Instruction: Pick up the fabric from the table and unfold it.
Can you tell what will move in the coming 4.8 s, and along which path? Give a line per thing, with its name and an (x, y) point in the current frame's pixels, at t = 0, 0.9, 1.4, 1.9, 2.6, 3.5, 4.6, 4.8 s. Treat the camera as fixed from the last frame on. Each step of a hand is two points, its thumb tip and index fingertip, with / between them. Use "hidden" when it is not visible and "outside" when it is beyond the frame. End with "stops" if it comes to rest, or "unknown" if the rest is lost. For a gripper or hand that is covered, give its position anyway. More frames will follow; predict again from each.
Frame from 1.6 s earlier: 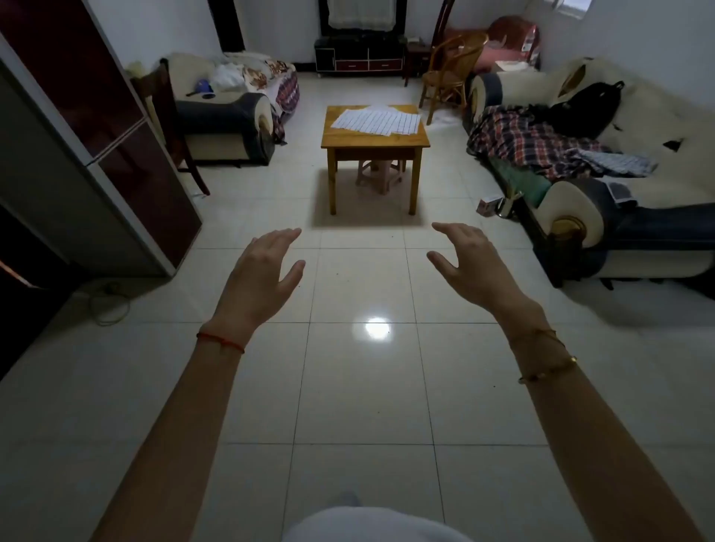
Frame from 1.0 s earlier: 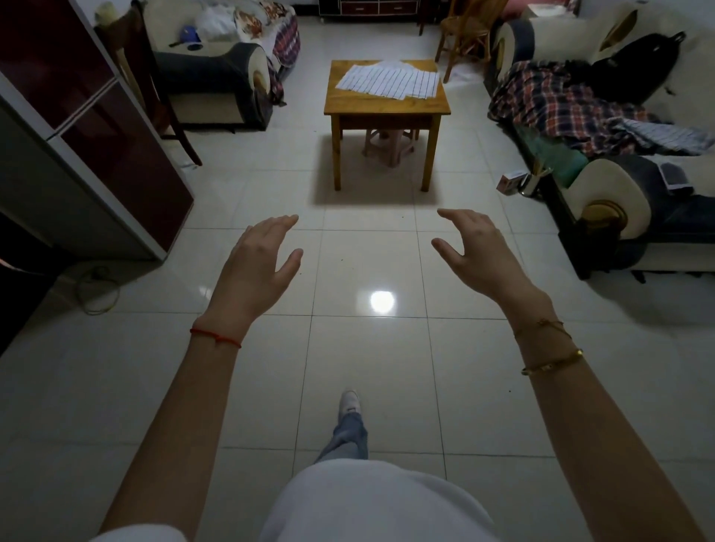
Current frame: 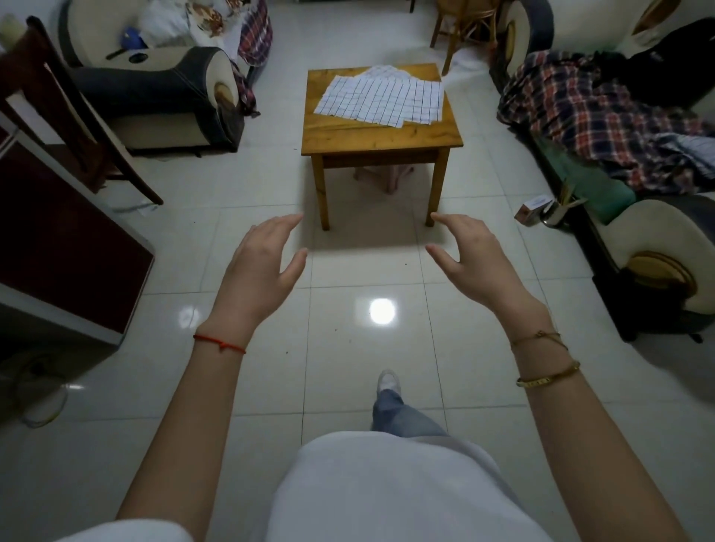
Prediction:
white grid-patterned cloth: (368, 99) (368, 99) (368, 99) (368, 99) (368, 99) (368, 104) (368, 86) (371, 71)
left hand: (302, 249)/(298, 214) (324, 72)/(320, 55) (329, 20)/(328, 6) (335, 16)/(334, 6) (317, 42)/(318, 35) (310, 106)/(315, 102) (336, 66)/(335, 72) (349, 49)/(347, 53)
right hand: (430, 244)/(435, 213) (398, 73)/(400, 60) (386, 25)/(389, 17) (389, 30)/(391, 25) (358, 38)/(360, 37) (325, 108)/(326, 104) (339, 69)/(343, 67) (348, 46)/(351, 47)

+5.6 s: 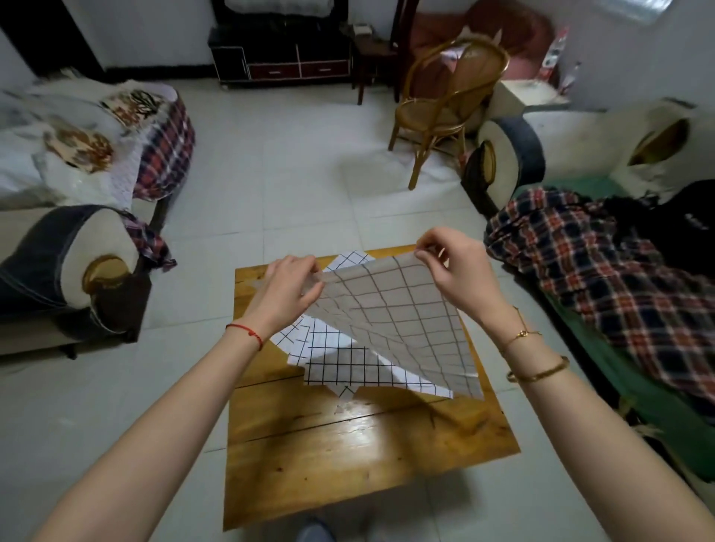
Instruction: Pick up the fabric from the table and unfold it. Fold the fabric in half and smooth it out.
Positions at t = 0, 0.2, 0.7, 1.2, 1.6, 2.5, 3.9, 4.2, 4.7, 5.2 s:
white grid-patterned cloth: (397, 313) (389, 302) (365, 285) (362, 288) (367, 305) (350, 340) (345, 335) (347, 351) (345, 361) (336, 366)
left hand: (323, 281)/(317, 276) (307, 265)/(305, 257) (272, 231)/(271, 224) (240, 265)/(240, 248) (230, 303)/(230, 278) (257, 249)/(263, 243) (279, 340)/(284, 340) (285, 371)/(292, 371) (284, 382)/(295, 383) (308, 350)/(304, 331)
right hand: (420, 252)/(419, 252) (455, 223)/(455, 223) (499, 198)/(499, 196) (520, 221)/(517, 215) (534, 240)/(532, 230) (435, 230)/(433, 230) (414, 315)/(406, 310) (418, 350)/(407, 347) (405, 368)/(400, 365) (338, 339)/(334, 324)

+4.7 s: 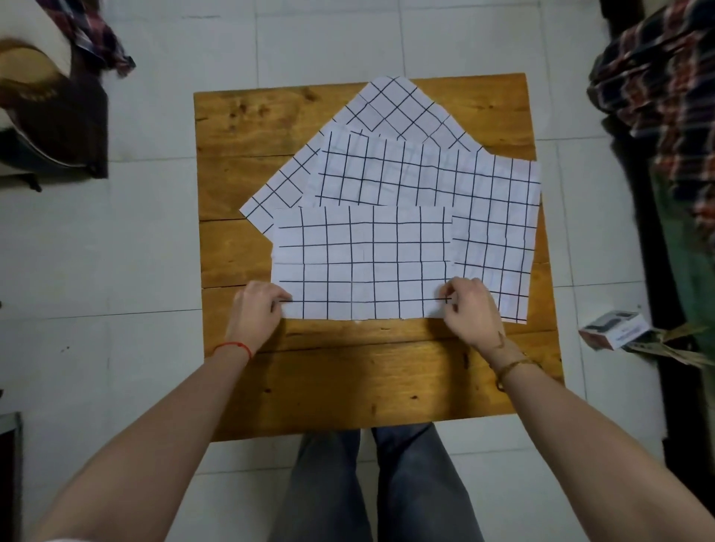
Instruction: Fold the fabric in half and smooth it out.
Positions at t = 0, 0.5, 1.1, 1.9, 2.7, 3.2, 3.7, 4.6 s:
white grid-patterned cloth: (363, 263) (348, 262) (369, 255) (358, 258) (357, 258) (354, 259) (362, 255) (377, 226)
left hand: (275, 297)/(290, 297) (311, 250)/(307, 220) (304, 241)/(295, 207) (305, 242)/(296, 209) (285, 249)/(262, 248) (281, 247)/(276, 257) (299, 241)/(295, 249) (349, 210)/(349, 221)
right hand: (451, 302)/(443, 294) (356, 242)/(353, 215) (315, 236)/(311, 209) (424, 230)/(438, 205) (366, 267)/(369, 232) (363, 263)/(367, 231) (318, 263)/(325, 241) (402, 230)/(401, 227)

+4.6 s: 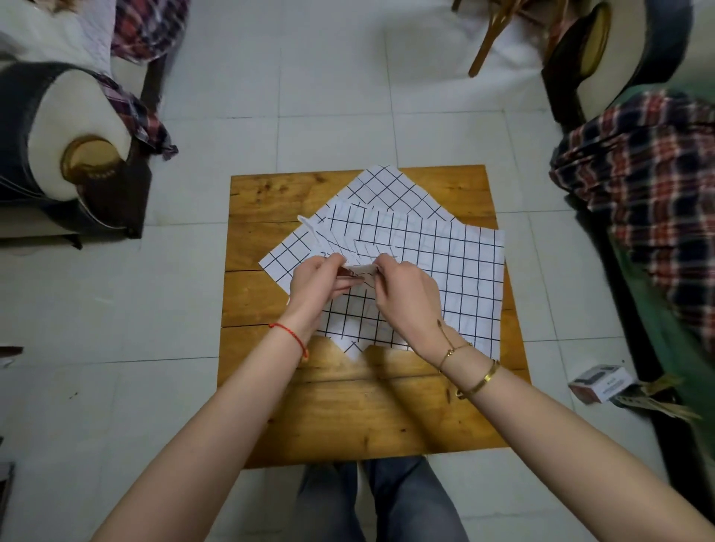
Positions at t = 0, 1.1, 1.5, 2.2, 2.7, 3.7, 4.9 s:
white grid-patterned cloth: (363, 268) (392, 321) (373, 322) (362, 314) (360, 323) (358, 326) (372, 326)
left hand: (343, 257)/(344, 265) (329, 293)/(342, 278) (331, 252)/(331, 247) (321, 315)/(332, 310) (310, 342)/(332, 321) (331, 323)/(333, 294) (358, 295)/(362, 283)
right hand: (380, 271)/(380, 269) (436, 280)/(444, 291) (420, 247)/(429, 257) (404, 310)/(391, 304) (386, 345)/(388, 328) (345, 314)/(346, 294) (400, 311)/(409, 290)

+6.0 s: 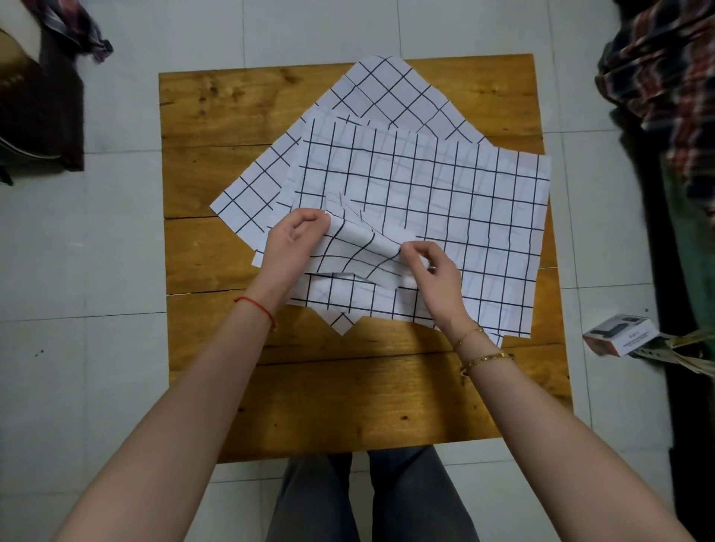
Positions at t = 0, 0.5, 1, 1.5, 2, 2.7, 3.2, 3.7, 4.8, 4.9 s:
white grid-patterned cloth: (360, 251) (356, 256) (350, 279) (339, 282) (339, 286) (351, 285) (351, 285) (349, 286) (274, 334) (250, 349)
left hand: (328, 218)/(329, 220) (311, 224)/(304, 217) (314, 289)/(299, 254) (302, 303)/(306, 263) (299, 305)/(304, 265) (293, 337)/(301, 310) (286, 345)/(298, 311) (304, 309)/(290, 305) (212, 312)/(209, 301) (193, 320)/(190, 309)
right hand: (404, 247)/(403, 249) (395, 244)/(403, 251) (391, 267)/(393, 244) (342, 283)/(339, 253) (340, 290)/(346, 259) (337, 328)/(335, 298) (395, 350)/(394, 318) (379, 264)/(377, 261) (303, 332)/(301, 327) (282, 357)/(283, 352)

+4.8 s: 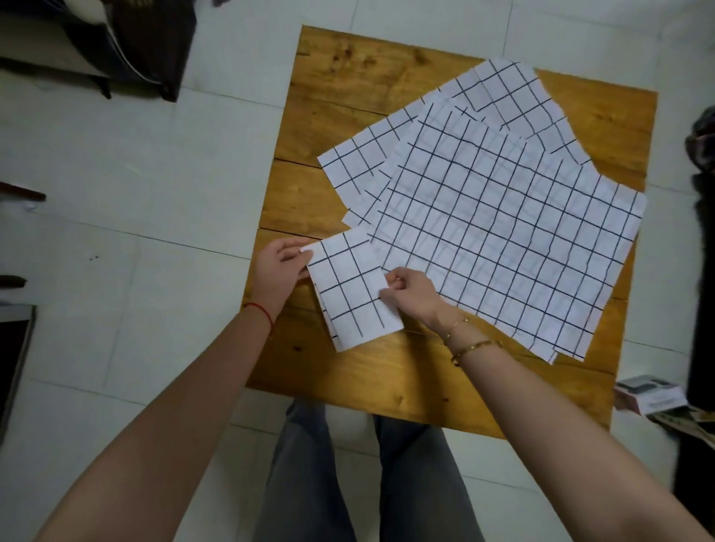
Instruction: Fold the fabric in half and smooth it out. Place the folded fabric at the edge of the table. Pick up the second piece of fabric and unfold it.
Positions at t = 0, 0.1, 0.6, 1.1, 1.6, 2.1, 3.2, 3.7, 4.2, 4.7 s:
white grid-patterned cloth: (353, 288) (329, 297) (279, 333) (268, 339) (265, 340) (276, 348) stops
white grid-patterned cloth: (500, 226) (500, 226) (500, 226) (500, 226) (500, 226) (500, 226) (494, 234) (526, 240) (569, 218) (595, 135)
left hand: (309, 252)/(306, 242) (290, 255)/(288, 245) (254, 312)/(252, 299) (233, 337)/(237, 327) (237, 315)/(236, 303) (342, 256)/(352, 242) (362, 247)/(393, 221) (470, 210)/(452, 210) (527, 147)/(517, 130) outside
right hand: (382, 294)/(384, 288) (358, 310)/(363, 306) (297, 354)/(300, 353) (290, 356)/(293, 356) (334, 330)/(341, 334) (401, 267)/(407, 264) (423, 266)/(422, 264) (469, 233)/(494, 208) outside outside

